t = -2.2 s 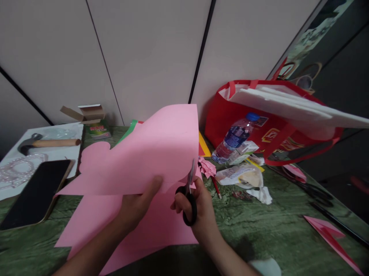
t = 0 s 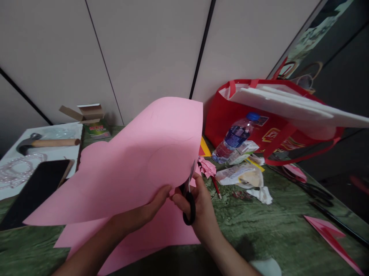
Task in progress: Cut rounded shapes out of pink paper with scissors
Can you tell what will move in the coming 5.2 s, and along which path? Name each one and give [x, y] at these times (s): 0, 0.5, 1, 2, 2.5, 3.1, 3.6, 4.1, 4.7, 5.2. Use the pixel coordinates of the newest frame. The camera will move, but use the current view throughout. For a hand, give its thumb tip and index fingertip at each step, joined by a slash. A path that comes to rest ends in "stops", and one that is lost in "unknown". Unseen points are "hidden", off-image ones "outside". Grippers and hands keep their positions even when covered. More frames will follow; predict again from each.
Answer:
pink paper sheet: [141, 163] [144, 159] [149, 153] [153, 149] [155, 148] [158, 144] [152, 157] [157, 160] [159, 159] [161, 158]
black-handled scissors: [189, 192] [189, 192] [189, 192] [188, 192] [189, 191] [187, 193] [180, 196] [185, 195] stops
left hand: [168, 187]/[174, 194] [169, 185]/[167, 192] [166, 183]/[163, 192] [162, 180]/[160, 188] [161, 178]/[158, 187] [156, 173]/[158, 180] [164, 179]/[166, 183] [168, 183]/[169, 181] [166, 182]/[167, 179] [167, 181]/[169, 182]
right hand: [172, 192]/[185, 173] [170, 195]/[184, 175] [171, 193]/[185, 176] [172, 192]/[184, 175] [175, 193]/[185, 175] [172, 194]/[183, 176] [165, 199]/[178, 178] [167, 200]/[183, 174] stops

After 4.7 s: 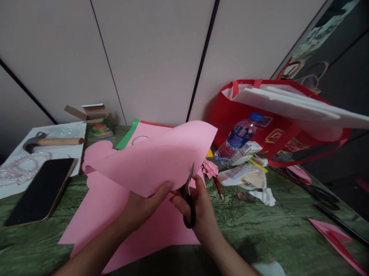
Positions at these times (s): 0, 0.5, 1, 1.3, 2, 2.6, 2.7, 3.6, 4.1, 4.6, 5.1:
left hand: [169, 182]/[170, 178] [169, 180]/[172, 181] [168, 180]/[168, 186] [167, 179]/[166, 183] [164, 178]/[162, 176] [163, 176]/[161, 176] [163, 176]/[161, 176] [173, 185]/[174, 184] [173, 185]/[177, 186] [173, 183]/[174, 192] [174, 184]/[176, 192]
right hand: [170, 198]/[185, 174] [170, 198]/[185, 175] [170, 196]/[185, 176] [171, 197]/[184, 176] [170, 196]/[184, 177] [170, 197]/[183, 179] [169, 199]/[182, 179] [166, 204]/[186, 190] [165, 201]/[185, 185] [166, 203]/[184, 184] [167, 202]/[181, 176]

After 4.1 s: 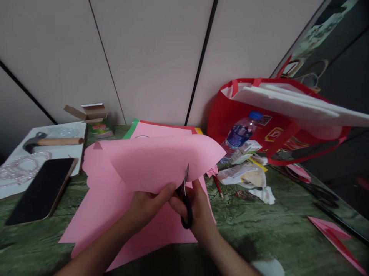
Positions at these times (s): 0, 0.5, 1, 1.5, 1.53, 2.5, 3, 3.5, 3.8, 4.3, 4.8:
pink paper sheet: [163, 161] [166, 159] [167, 158] [167, 157] [167, 157] [164, 158] [152, 155] [150, 156] [150, 154] [164, 159] [162, 159]
left hand: [173, 184]/[176, 185] [173, 182]/[174, 190] [173, 182]/[176, 191] [173, 180]/[174, 183] [172, 180]/[174, 183] [169, 178]/[169, 175] [166, 178]/[166, 184] [163, 176]/[160, 186] [164, 175]/[165, 176] [171, 179]/[169, 177] [172, 179]/[171, 178]
right hand: [164, 199]/[184, 184] [166, 201]/[184, 182] [167, 200]/[181, 175] [168, 200]/[181, 175] [168, 200]/[181, 175] [166, 200]/[175, 177] [163, 206]/[174, 197] [168, 199]/[164, 196] [168, 197]/[164, 179] [167, 198]/[172, 193] [166, 198]/[172, 193]

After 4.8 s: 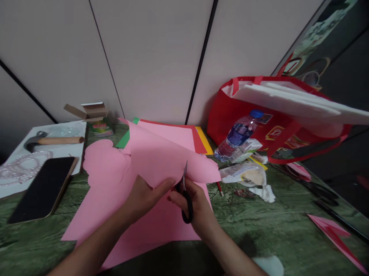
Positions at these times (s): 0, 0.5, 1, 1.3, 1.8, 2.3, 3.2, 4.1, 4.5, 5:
left hand: [173, 178]/[171, 177] [172, 178]/[172, 179] [173, 178]/[171, 182] [174, 177]/[173, 183] [172, 176]/[172, 183] [168, 173]/[167, 173] [167, 176]/[164, 164] [167, 176]/[163, 164] [166, 175]/[166, 171] [166, 175]/[166, 173]

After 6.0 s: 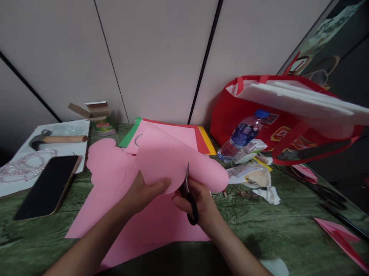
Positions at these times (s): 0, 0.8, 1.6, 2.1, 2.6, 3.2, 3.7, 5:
left hand: [170, 176]/[171, 168] [171, 178]/[173, 171] [171, 178]/[174, 167] [169, 178]/[172, 171] [170, 178]/[173, 179] [169, 178]/[172, 177] [169, 177]/[172, 177] [172, 176]/[171, 166]
right hand: [171, 201]/[181, 197] [170, 204]/[179, 195] [170, 198]/[178, 194] [171, 196]/[176, 197] [173, 196]/[177, 197] stops

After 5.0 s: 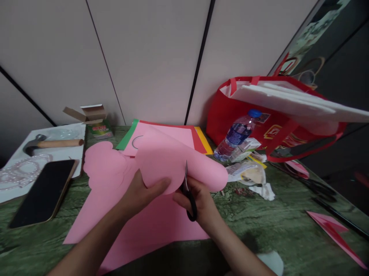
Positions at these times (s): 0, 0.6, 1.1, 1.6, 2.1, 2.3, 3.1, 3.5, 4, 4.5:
left hand: [169, 177]/[169, 167] [168, 177]/[170, 175] [167, 174]/[169, 172] [167, 175]/[168, 173] [165, 175]/[166, 173] [166, 171]/[166, 171] [171, 176]/[169, 165] [171, 176]/[170, 171] [171, 179]/[170, 168] [170, 179]/[169, 167]
right hand: [172, 194]/[178, 194] [172, 195]/[177, 196] [173, 194]/[176, 196] [172, 194]/[175, 196] [172, 194]/[177, 198] [171, 194]/[176, 198] [169, 198]/[178, 198] [169, 198]/[175, 198] [169, 200]/[179, 198] [168, 201]/[176, 198]

